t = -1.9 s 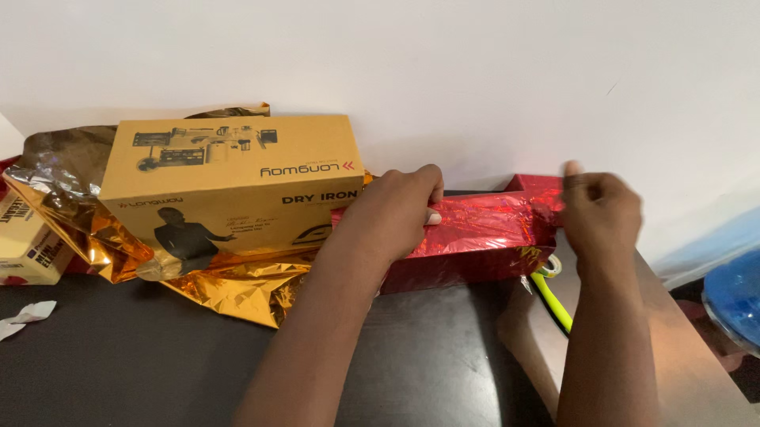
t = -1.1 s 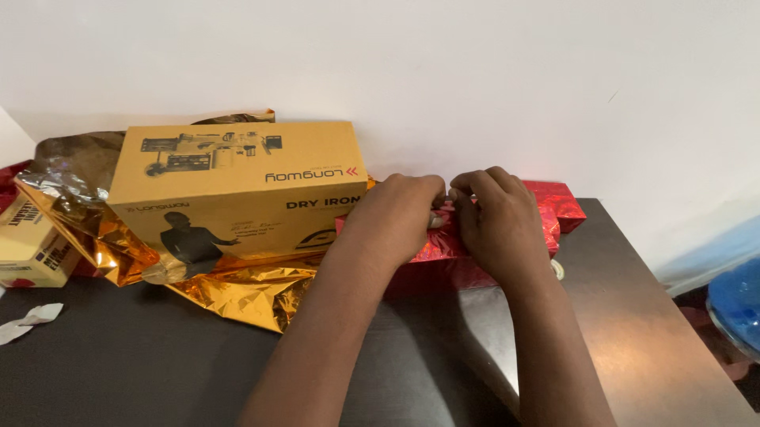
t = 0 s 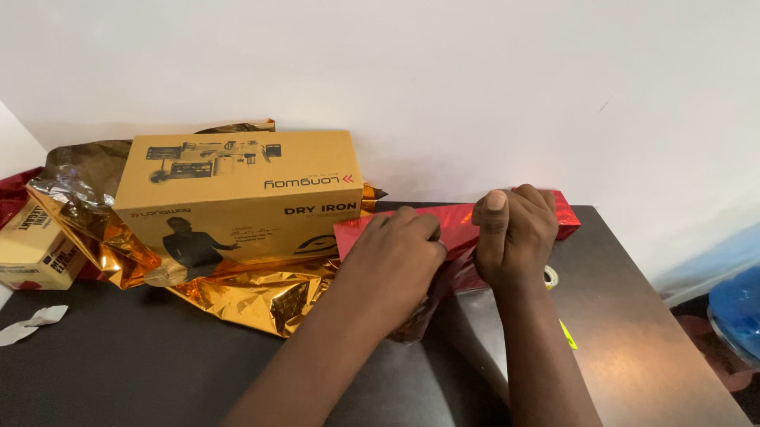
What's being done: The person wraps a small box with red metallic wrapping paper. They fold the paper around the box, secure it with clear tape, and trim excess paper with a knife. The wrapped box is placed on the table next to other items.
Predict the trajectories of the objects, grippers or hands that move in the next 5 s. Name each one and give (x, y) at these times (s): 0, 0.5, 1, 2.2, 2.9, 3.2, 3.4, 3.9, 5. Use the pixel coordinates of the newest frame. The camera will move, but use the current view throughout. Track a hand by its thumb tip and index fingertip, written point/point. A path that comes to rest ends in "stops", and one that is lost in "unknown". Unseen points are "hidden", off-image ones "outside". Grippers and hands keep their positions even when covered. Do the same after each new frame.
long box wrapped in red metallic paper: (454, 246) (456, 238) (461, 237) (447, 247) (436, 247) (435, 247) (437, 247) (441, 243) (453, 239)
left hand: (427, 263)/(430, 259) (433, 276)/(434, 264) (441, 257)/(439, 256) (397, 268)/(441, 235) (384, 226)/(366, 214) (367, 223)/(367, 216) (390, 220)/(390, 205) (436, 269)/(440, 249) (436, 265)/(441, 240)
right hand: (496, 191)/(484, 225) (495, 195)/(498, 236) (508, 199)/(502, 239) (424, 169)/(453, 192) (414, 177)/(446, 204) (413, 178)/(448, 207) (415, 177)/(445, 204) (418, 175)/(455, 210) (540, 222)/(547, 212)

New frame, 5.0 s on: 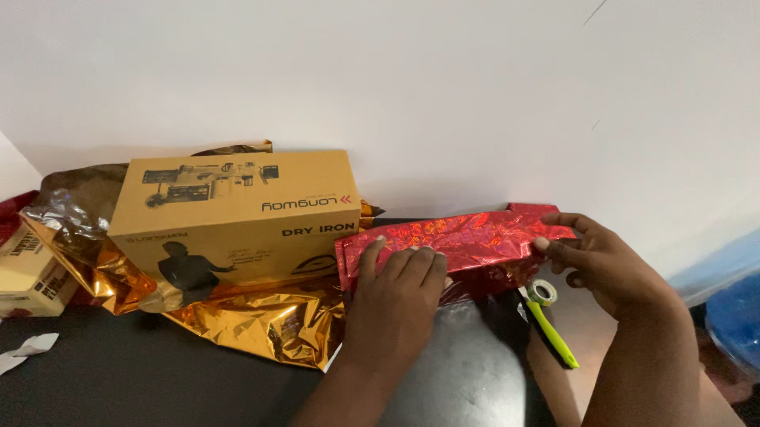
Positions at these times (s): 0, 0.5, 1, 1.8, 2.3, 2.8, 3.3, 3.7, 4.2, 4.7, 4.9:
long box wrapped in red metallic paper: (449, 257) (451, 258) (451, 258) (449, 259) (445, 259) (440, 258) (430, 265) (429, 265) (435, 260) (446, 261) (445, 259)
small scrap of red wrapping paper: hidden (555, 245) (555, 242) (569, 287) (566, 279) stops
left hand: (433, 285)/(438, 260) (441, 286)/(438, 261) (441, 285)/(438, 262) (436, 286)/(439, 262) (440, 286)/(435, 262) (448, 286)/(436, 263) (394, 251)/(384, 227) (380, 253)/(382, 229) (431, 285)/(432, 259) (454, 273)/(438, 249) (458, 274)/(437, 249)
right hand: (534, 239)/(541, 228) (553, 232)/(552, 216) (556, 232)/(558, 217) (537, 242)/(535, 263) (513, 212)/(528, 197) (440, 230)/(444, 226) (436, 227)/(437, 218) (437, 227)/(439, 221) (434, 222)/(438, 225) (470, 205)/(468, 206) (474, 220)/(475, 222)

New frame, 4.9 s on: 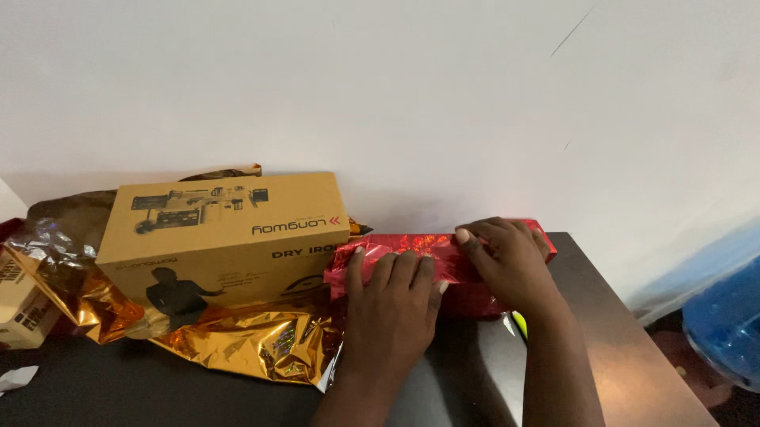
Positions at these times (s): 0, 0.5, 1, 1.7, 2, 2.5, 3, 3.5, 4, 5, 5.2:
small roll of clear tape: (528, 304) (528, 304) (528, 304) (528, 304) (528, 304) (528, 304) (501, 257) (468, 201) (449, 214) (448, 185) (434, 198)
left hand: (444, 287)/(424, 263) (443, 297)/(425, 259) (439, 296)/(426, 259) (462, 293)/(438, 256) (475, 297)/(452, 258) (473, 294)/(453, 252) (470, 302)/(453, 252) (468, 302)/(454, 251) (454, 295)/(434, 253) (431, 256)/(417, 253) (424, 256)/(415, 250)
right hand: (459, 233)/(460, 235) (444, 311)/(456, 231) (445, 314)/(457, 238) (464, 302)/(455, 234) (471, 304)/(457, 238) (541, 272)/(548, 265) (523, 306)/(523, 291) (477, 219)/(481, 207) (461, 232)/(459, 218) (455, 204)/(459, 193) (442, 217)/(443, 208)

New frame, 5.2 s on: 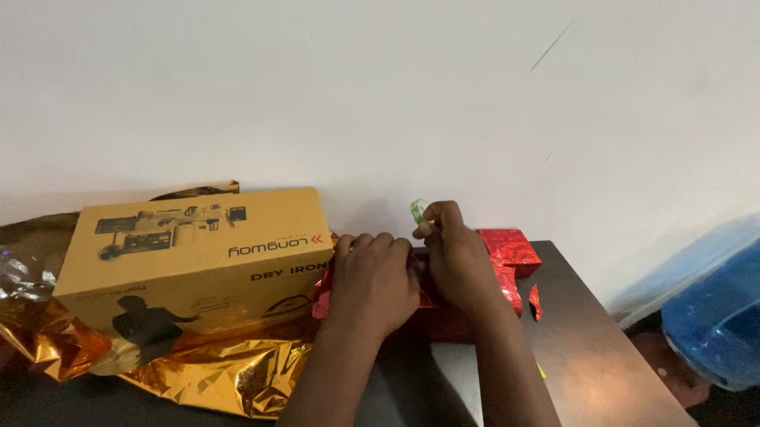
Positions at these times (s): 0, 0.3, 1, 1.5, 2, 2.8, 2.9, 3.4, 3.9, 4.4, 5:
long box wrapped in red metallic paper: (427, 294) (424, 297) (420, 302) stops
small roll of clear tape: (419, 212) (410, 221) (401, 218) (401, 217) (408, 223) (406, 217) (408, 221) (407, 227) (413, 230) (412, 232) (408, 222)
left hand: (410, 271)/(402, 264) (405, 264)/(402, 263) (399, 271)/(399, 262) (398, 256)/(386, 249) (404, 221)/(409, 195) (408, 206)/(394, 212) (402, 214)/(387, 206) (405, 241)/(407, 219) (397, 243)/(404, 226) (403, 240)/(406, 221) (402, 230)/(398, 213)
right hand: (428, 230)/(429, 221) (421, 235)/(420, 229) (408, 228)/(413, 220) (411, 228)/(412, 220) (415, 228)/(410, 224) (414, 238)/(424, 210) (409, 243)/(413, 219) (420, 232)/(410, 226) (426, 228)/(413, 225) (425, 230)/(413, 227) (418, 233)/(412, 230)

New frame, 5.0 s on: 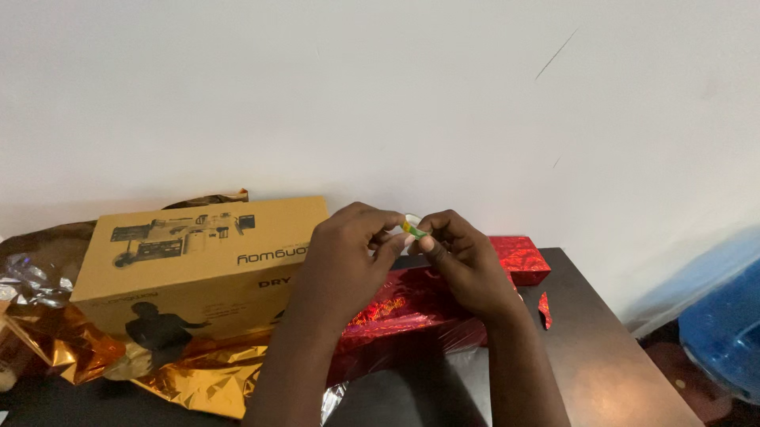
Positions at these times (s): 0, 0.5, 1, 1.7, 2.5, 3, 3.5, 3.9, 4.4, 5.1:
long box wrapped in red metallic paper: (422, 313) (422, 313) (422, 313) (422, 313) (422, 313) (422, 313) (439, 312) (444, 315) (447, 314) (437, 311)
small roll of clear tape: (412, 228) (413, 227) (409, 233) (411, 232) (422, 224) (428, 227) (421, 244) (421, 254) stops
left hand: (407, 237)/(402, 219) (399, 236)/(397, 229) (399, 241)/(385, 240) (394, 229)/(387, 211) (423, 239)/(417, 237) (435, 259)/(426, 260) (421, 283)/(420, 292) (440, 318)/(420, 313) (437, 327)/(422, 313) (421, 283)/(399, 265)
right hand: (423, 238)/(417, 236) (416, 246)/(416, 239) (414, 249)/(413, 243) (415, 249)/(415, 245) (448, 216)/(419, 230) (431, 231)/(423, 246) (422, 244)/(425, 264) (422, 248)/(424, 267) (418, 243)/(420, 261) (413, 240)/(426, 266)

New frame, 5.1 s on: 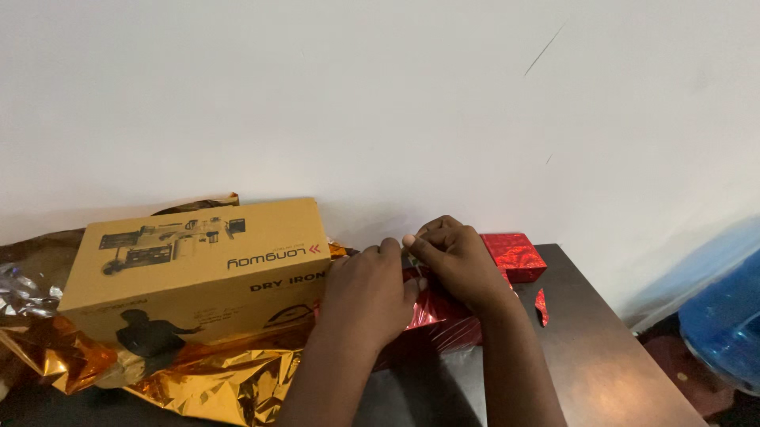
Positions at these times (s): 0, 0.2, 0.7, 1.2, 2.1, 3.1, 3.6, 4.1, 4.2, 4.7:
long box wrapped in red metallic paper: (427, 312) (430, 313) (430, 313) (431, 320) (419, 336) (428, 335) (446, 335) stops
small roll of clear tape: (411, 255) (412, 258) (411, 259) (412, 263) (402, 268) (401, 270) (403, 278) stops
left hand: (414, 284)/(391, 266) (416, 284)/(395, 264) (414, 295)/(396, 271) (414, 290)/(394, 275) (435, 290)/(379, 262) (421, 282)/(386, 264) (416, 283)/(404, 281) (405, 284)/(400, 285) (407, 283)/(400, 287) (407, 278)/(399, 280)
right hand: (405, 241)/(419, 267) (406, 240)/(417, 263) (404, 241)/(414, 259) (408, 240)/(415, 251) (403, 253)/(407, 260) (426, 278)/(438, 276) (439, 292)/(431, 287) stops

